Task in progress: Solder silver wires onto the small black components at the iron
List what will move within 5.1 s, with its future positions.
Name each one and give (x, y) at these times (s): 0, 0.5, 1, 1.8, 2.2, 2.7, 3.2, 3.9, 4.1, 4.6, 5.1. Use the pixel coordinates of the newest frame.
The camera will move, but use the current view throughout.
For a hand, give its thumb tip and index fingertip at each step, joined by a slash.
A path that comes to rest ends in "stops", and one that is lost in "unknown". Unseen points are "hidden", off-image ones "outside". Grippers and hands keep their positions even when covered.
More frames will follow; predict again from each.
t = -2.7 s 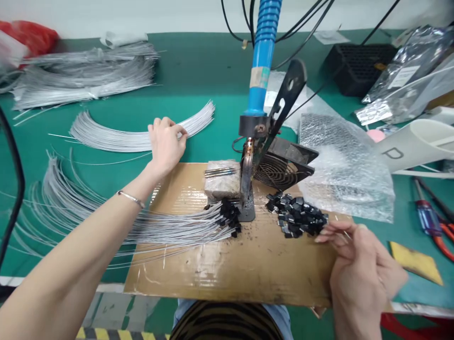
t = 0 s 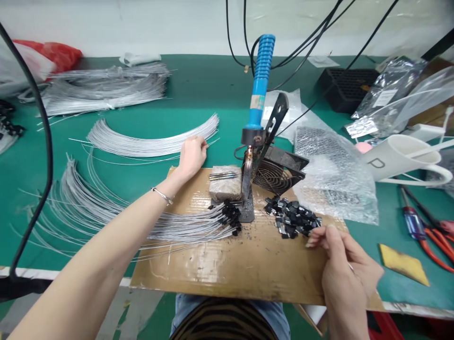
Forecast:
thin solder wire: (346, 261) (347, 260) (328, 265) (267, 264) (279, 255) (271, 253) (275, 254) (275, 252) (275, 252) (277, 253) (279, 255)
pair of silver wires: (148, 161) (147, 166) (146, 195) (153, 211) (163, 207) stops
left hand: (212, 146)/(208, 138) (210, 142)/(206, 137) (197, 237)/(188, 246) (224, 249)/(218, 259) (240, 240)/(232, 258) (240, 237)/(238, 249) (240, 237)/(233, 249) (239, 240)/(234, 255) (240, 243)/(235, 257) (236, 240)/(234, 251) (239, 237)/(239, 249)
right hand: (329, 225)/(315, 232) (330, 227)/(315, 233) (334, 248)/(299, 250) (243, 251)/(243, 265) (258, 238)/(255, 253) (249, 238)/(239, 235) (246, 241)/(238, 237) (246, 239)/(242, 246) (246, 240)/(243, 249) (250, 236)/(244, 241) (255, 234)/(242, 234)

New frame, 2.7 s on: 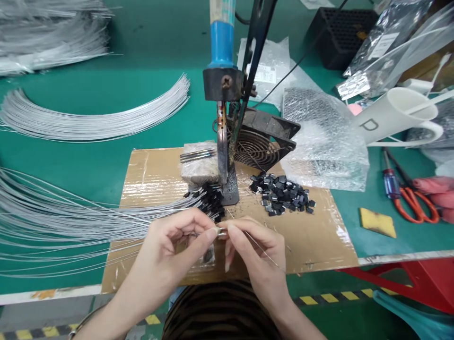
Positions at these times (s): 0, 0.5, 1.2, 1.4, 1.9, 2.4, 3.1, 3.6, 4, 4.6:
thin solder wire: (255, 242) (260, 243) (260, 241) (260, 241) (262, 243) (264, 245) (261, 244) (262, 244) (265, 240) (265, 241)
right hand: (229, 228)/(218, 226) (226, 232)/(217, 229) (226, 231)/(222, 238) (226, 232)/(224, 241) (230, 227)/(224, 233) (235, 224)/(221, 225) (226, 230)/(221, 232) (227, 231)/(223, 234) (229, 233)/(229, 242) (230, 233)/(227, 240)

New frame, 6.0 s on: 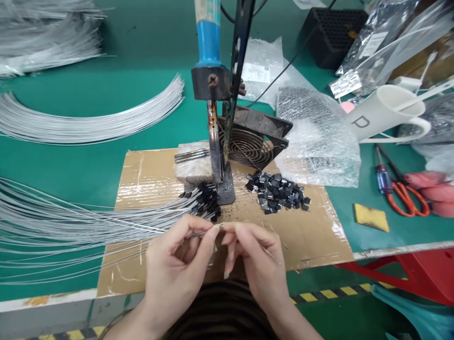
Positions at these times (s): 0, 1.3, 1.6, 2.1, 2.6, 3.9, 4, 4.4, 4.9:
thin solder wire: (260, 244) (269, 242) (266, 241) (254, 227) (262, 239) (260, 224) stops
pair of silver wires: (106, 216) (113, 214) (112, 213) (110, 210) (109, 197) (107, 185) (107, 185) (104, 185) (102, 185)
small black component: hidden (224, 229) (224, 230) (227, 225) (223, 206) (219, 189) stops
left hand: (213, 232)/(214, 237) (216, 231)/(220, 240) (217, 231)/(222, 240) (217, 226)/(220, 235) (213, 209)/(215, 217) (212, 191)/(212, 196) stops
right hand: (240, 228)/(227, 229) (231, 226)/(226, 223) (228, 227)/(224, 224) (251, 222)/(229, 211) (253, 217)/(252, 235) (235, 204)/(241, 214) stops

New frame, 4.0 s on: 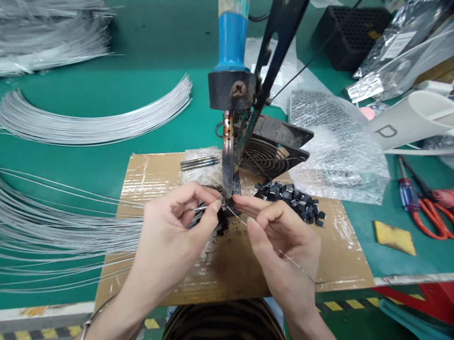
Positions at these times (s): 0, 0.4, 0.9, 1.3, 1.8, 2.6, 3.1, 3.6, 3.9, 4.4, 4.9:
thin solder wire: (277, 249) (276, 249) (276, 250) (275, 251) (274, 252) (272, 251) (270, 251) (269, 251) (268, 251) stops
pair of silver wires: (106, 199) (103, 199) (101, 200) (101, 199) (98, 199) (96, 199) (94, 201) (96, 201) (95, 201) (93, 201) (91, 201)
right hand: (246, 221)/(255, 236) (246, 221)/(254, 236) (245, 221)/(253, 236) (246, 220)/(252, 235) (244, 220)/(250, 236) (244, 219)/(250, 235) (243, 221)/(249, 236) (242, 223)/(247, 236) (241, 221)/(246, 235) stops

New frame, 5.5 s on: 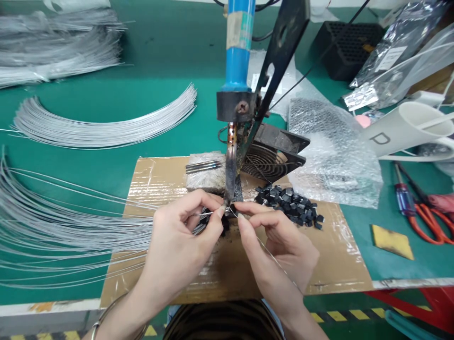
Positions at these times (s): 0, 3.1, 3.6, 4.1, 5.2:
thin solder wire: (265, 248) (343, 265) (264, 287) (259, 274) (265, 265)
pair of silver wires: hidden (101, 208) (89, 223) (99, 238) (122, 227)
left hand: (224, 210)/(228, 217) (103, 208)/(90, 214) (151, 254)/(139, 263) (177, 260)/(180, 252) (227, 243)/(221, 252)
right hand: (243, 220)/(244, 231) (330, 252)/(318, 257) (230, 271)/(238, 289) (236, 263)/(238, 281) (238, 244)/(227, 242)

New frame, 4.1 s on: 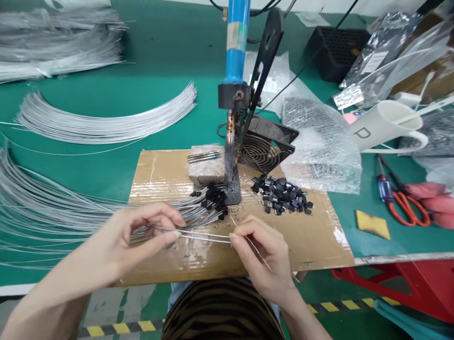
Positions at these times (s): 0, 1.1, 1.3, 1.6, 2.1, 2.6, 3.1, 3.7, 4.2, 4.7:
thin solder wire: (254, 246) (259, 237) (258, 236) (259, 238) (263, 236) stops
pair of silver wires: (113, 213) (134, 203) (133, 203) (132, 201) (133, 200) (131, 201) (130, 203) stops
left hand: (181, 237)/(183, 231) (226, 222)/(221, 230) (224, 224)/(220, 230) (225, 226)/(219, 233) (223, 226)/(219, 239) (224, 224)/(221, 234) (221, 226)/(218, 233) (223, 221)/(222, 227) (223, 224)/(221, 230) (221, 228)/(219, 233)
right hand: (234, 239)/(236, 253) (235, 221)/(226, 220) (235, 224)/(227, 222) (233, 225)/(227, 225) (236, 224)/(232, 232) (238, 222)/(232, 229) (237, 221)/(232, 224) (237, 222)/(229, 223) (234, 223)/(229, 223) (237, 225)/(233, 228)

